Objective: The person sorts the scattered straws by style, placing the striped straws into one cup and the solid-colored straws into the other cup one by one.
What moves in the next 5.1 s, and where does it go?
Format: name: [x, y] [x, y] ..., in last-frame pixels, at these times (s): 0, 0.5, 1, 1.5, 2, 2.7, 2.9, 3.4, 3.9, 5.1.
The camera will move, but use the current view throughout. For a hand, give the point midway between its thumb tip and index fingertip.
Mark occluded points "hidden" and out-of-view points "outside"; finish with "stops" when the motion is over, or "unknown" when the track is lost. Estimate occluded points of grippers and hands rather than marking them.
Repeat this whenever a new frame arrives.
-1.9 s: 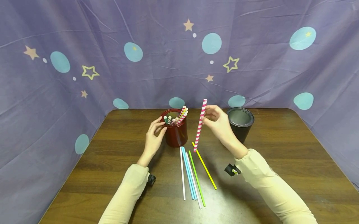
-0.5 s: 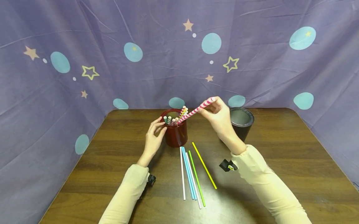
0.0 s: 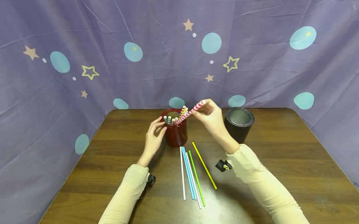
pink and white striped straw: [191, 112] [187, 114] [186, 115] [182, 118] [179, 121] stops
left hand: [161, 126] [161, 126] [161, 126] [161, 126] [161, 126] [156, 125] [157, 126] [167, 138] [180, 156] [179, 170]
right hand: [192, 110] [186, 112] [183, 115] [179, 117] [183, 122] [205, 126] [212, 126] [230, 125] [242, 124] [243, 126]

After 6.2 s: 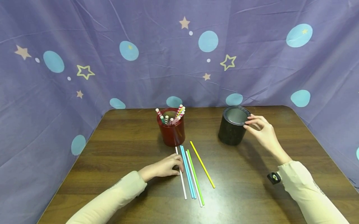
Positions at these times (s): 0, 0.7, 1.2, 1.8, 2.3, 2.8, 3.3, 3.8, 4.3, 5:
white straw: [181, 173] [181, 173] [182, 172] [192, 166] [197, 156] [202, 141] [209, 128] [209, 115] [212, 105] [221, 102]
left hand: [177, 174] [178, 174] [178, 170] [184, 162] [190, 154] [197, 143] [205, 132] [208, 119] [213, 108] [222, 105]

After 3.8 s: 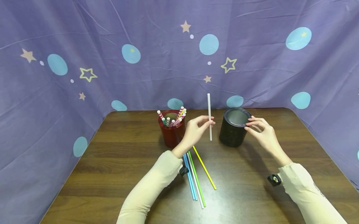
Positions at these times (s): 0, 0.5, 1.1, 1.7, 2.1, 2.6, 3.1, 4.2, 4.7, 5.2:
white straw: [210, 117] [213, 107] [222, 104] [226, 109] [230, 120] stops
left hand: [209, 120] [214, 110] [223, 107] [227, 111] [223, 116] [220, 124] [217, 134] [197, 153] [188, 162] [184, 167]

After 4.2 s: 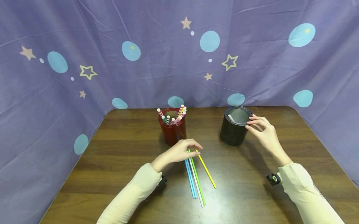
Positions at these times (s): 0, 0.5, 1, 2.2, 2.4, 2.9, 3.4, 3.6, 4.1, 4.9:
light blue straw: [188, 172] [188, 172] [188, 172] [184, 171] [184, 171] [184, 171] [183, 170] [183, 170] [184, 167] [193, 161]
left hand: [197, 151] [189, 160] [184, 165] [181, 169] [181, 169] [181, 170] [180, 171] [180, 171] [181, 168] [186, 160]

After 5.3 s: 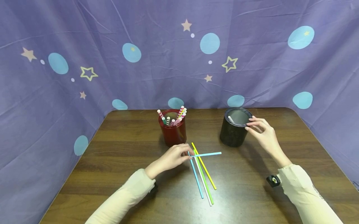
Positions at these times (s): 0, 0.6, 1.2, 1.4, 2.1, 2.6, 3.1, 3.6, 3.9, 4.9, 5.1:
light blue straw: [198, 156] [199, 142] [201, 130] [203, 126] [206, 110] [212, 107] [220, 108] [224, 109] [224, 109] [229, 118] [229, 118]
left hand: [189, 157] [193, 143] [197, 132] [199, 128] [205, 113] [211, 109] [219, 111] [222, 111] [221, 111] [216, 122] [215, 126]

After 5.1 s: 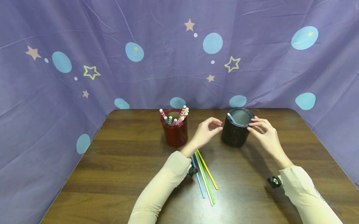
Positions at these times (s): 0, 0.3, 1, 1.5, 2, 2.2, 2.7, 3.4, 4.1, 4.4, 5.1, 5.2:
left hand: [217, 126] [214, 131] [205, 144] [199, 153] [195, 159] [194, 161] [192, 165] [192, 168] [191, 170] stops

